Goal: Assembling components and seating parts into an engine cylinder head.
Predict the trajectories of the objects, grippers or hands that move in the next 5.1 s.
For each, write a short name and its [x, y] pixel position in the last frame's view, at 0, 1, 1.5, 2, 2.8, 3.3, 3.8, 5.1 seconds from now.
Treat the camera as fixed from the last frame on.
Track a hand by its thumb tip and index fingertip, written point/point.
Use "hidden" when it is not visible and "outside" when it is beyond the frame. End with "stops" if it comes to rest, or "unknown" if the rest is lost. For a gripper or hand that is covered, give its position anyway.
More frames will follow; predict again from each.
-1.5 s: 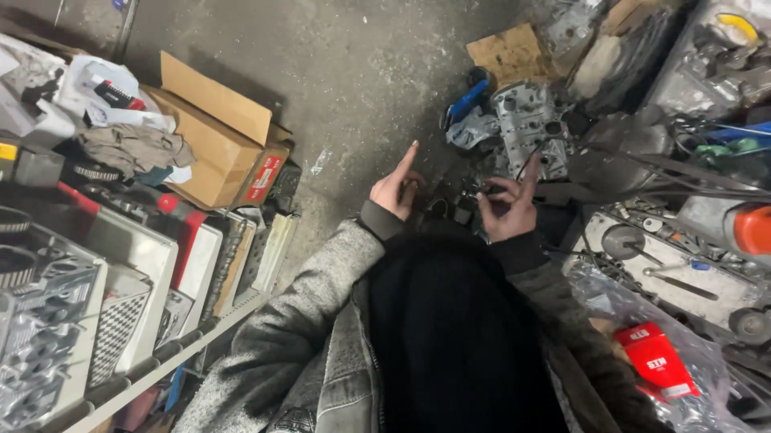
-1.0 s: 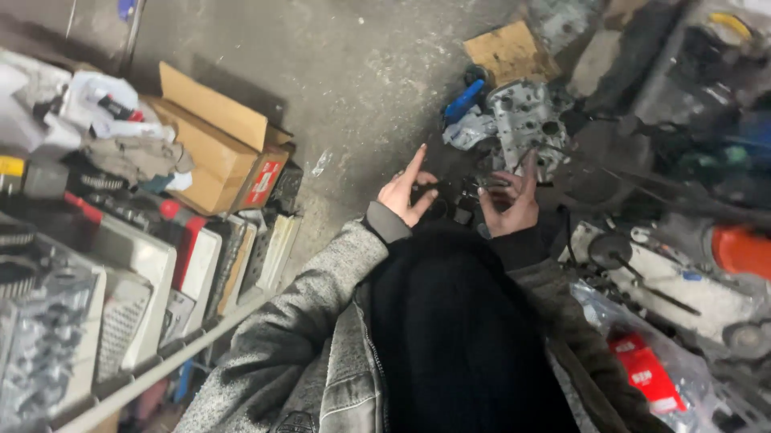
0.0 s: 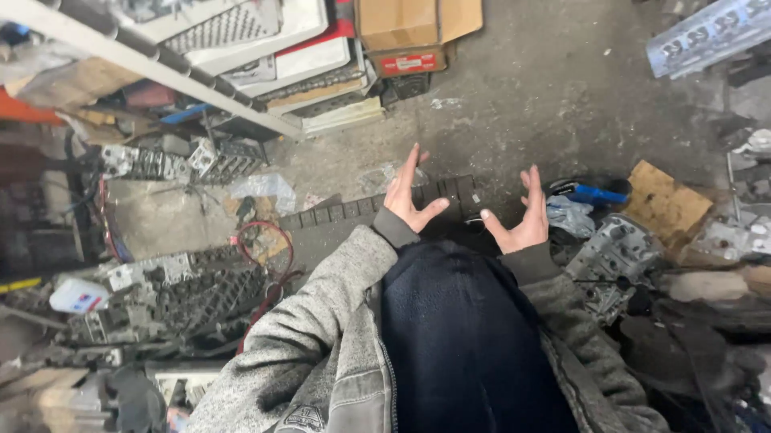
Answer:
left hand: [447, 201]/[412, 142] [567, 212]/[619, 154] [552, 283]/[613, 281] [461, 356]/[488, 388] [371, 371]/[397, 411] [381, 368]/[409, 410] [365, 349]/[424, 427] [190, 418]/outside
right hand: [485, 212]/[536, 164] [596, 250]/[646, 248] [533, 318]/[559, 367] [409, 382]/outside [341, 391]/outside [351, 387]/outside [361, 369]/[341, 430] [180, 353]/[155, 360]

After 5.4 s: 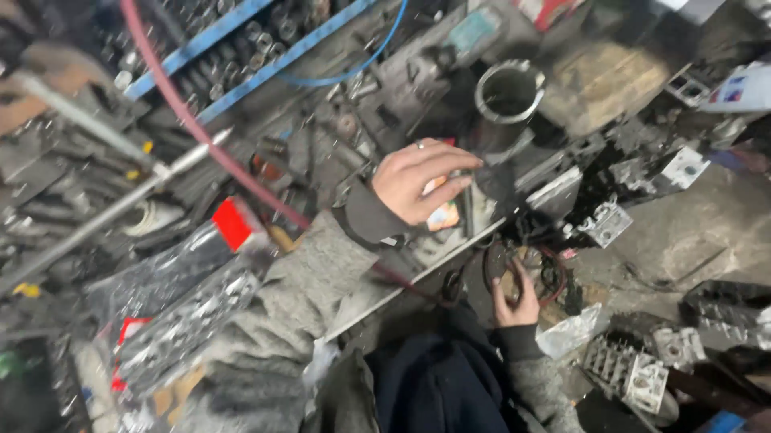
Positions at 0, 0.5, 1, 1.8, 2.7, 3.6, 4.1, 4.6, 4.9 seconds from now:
bunch of coiled valve springs: hidden hidden hidden hidden [353, 267] [227, 416] [227, 339] [221, 349] [218, 355]
left hand: [464, 185]/[475, 163] [504, 124]/[519, 115] [508, 127]/[517, 115] [531, 123]/[528, 120] [342, 268]/[322, 247] [184, 415]/[193, 412] [183, 363]/[179, 351] [213, 333]/[205, 307] [182, 365]/[176, 336]
right hand: [496, 280]/[516, 257] [521, 240]/[522, 227] [537, 220]/[539, 208] [541, 110]/[577, 78] [366, 265]/[352, 256] [224, 321]/[208, 312] [222, 348]/[228, 325] [236, 311]/[226, 301] [209, 369]/[203, 344]

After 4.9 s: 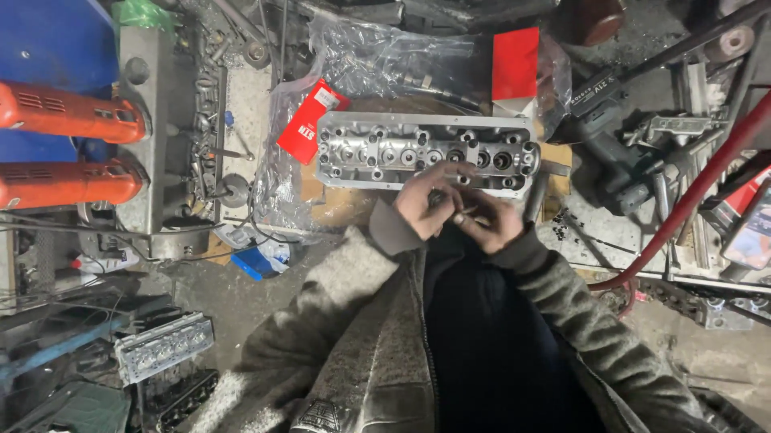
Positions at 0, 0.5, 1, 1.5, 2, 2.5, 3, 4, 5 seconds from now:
cylindrical metal parts can with wire handle: outside outside outside outside outside outside outside [486, 288] [416, 231]
bunch of coiled valve springs: [448, 203] [466, 178] [485, 152] stops
bunch of coiled valve springs: hidden hidden hidden hidden hidden hidden hidden [465, 422] [384, 210]
left hand: [446, 199]/[465, 165] [411, 214]/[412, 195] [543, 245]/[552, 228] outside outside outside outside outside/[477, 432] [388, 218]/[388, 191]
right hand: [456, 219]/[458, 186] [439, 163]/[445, 142] [658, 233]/[687, 214] outside outside outside outside [549, 307]/[578, 309] [442, 215]/[448, 205]

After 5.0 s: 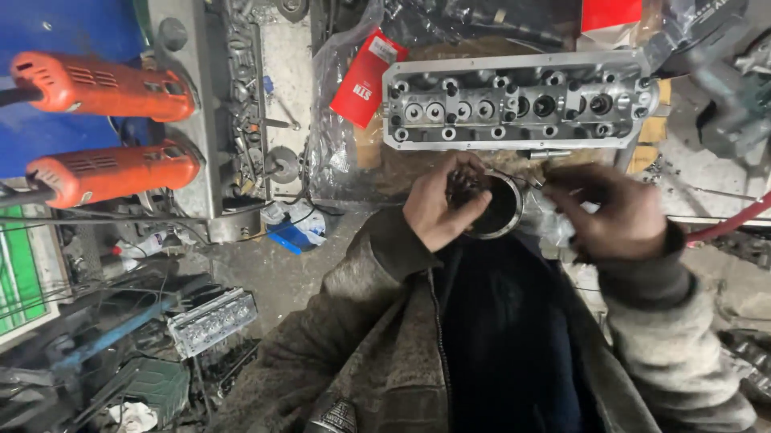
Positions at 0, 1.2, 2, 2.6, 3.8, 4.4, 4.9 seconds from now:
bunch of coiled valve springs: [464, 185] [429, 123] [431, 112] [456, 111] stops
left hand: [486, 197]/[481, 166] [415, 123]/[429, 91] [419, 126]/[420, 107] [487, 211]/[501, 202] [413, 108]/[420, 96] [462, 195]/[462, 163] [486, 257]/[490, 243]
right hand: [548, 189]/[553, 176] [478, 118]/[469, 96] [473, 120]/[467, 98] [470, 106]/[482, 62] [555, 201]/[556, 181] [499, 218]/[515, 188] [538, 246]/[532, 228]

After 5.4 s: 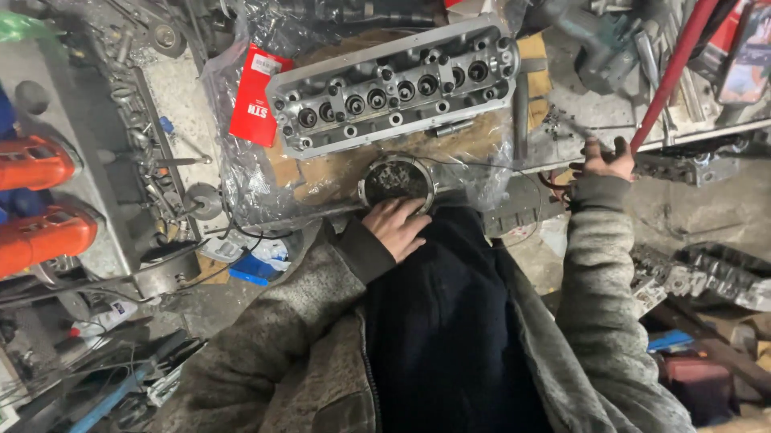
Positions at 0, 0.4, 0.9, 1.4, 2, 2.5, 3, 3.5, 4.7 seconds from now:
thin metal tweezers: hidden hidden [585, 184] [459, 196] hidden hidden hidden hidden [433, 218]
left hand: [422, 242]/[426, 218] [430, 240]/[435, 211] [439, 219]/[441, 193] [385, 261]/[388, 245] [344, 212]/[346, 200] [345, 209]/[344, 197] [344, 206]/[344, 193] [367, 222]/[364, 197] [382, 223]/[385, 195]
right hand: [593, 138]/[622, 137] [617, 127]/[618, 136] [632, 180]/[609, 191] [465, 182]/[451, 201] [418, 197]/[416, 185] [436, 199]/[422, 181] [419, 203]/[415, 173] [423, 189]/[424, 180] [418, 215]/[405, 206]

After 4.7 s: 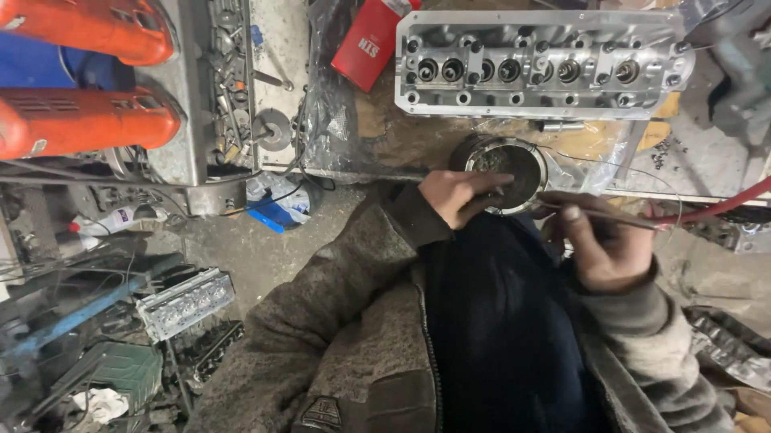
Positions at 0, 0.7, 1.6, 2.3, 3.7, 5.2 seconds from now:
thin metal tweezers: [600, 215] [530, 169] [633, 180] [606, 170] [553, 77] hidden
left hand: [495, 204]/[510, 176] [445, 72]/[444, 59] [438, 72]/[438, 60] [442, 73]/[447, 65] [471, 98]/[491, 70] [486, 160]/[502, 146]
right hand: [583, 208]/[563, 194] [508, 173]/[505, 163] [599, 172]/[583, 162] [577, 157]/[560, 146] [530, 75]/[523, 74] [507, 194]/[503, 181]

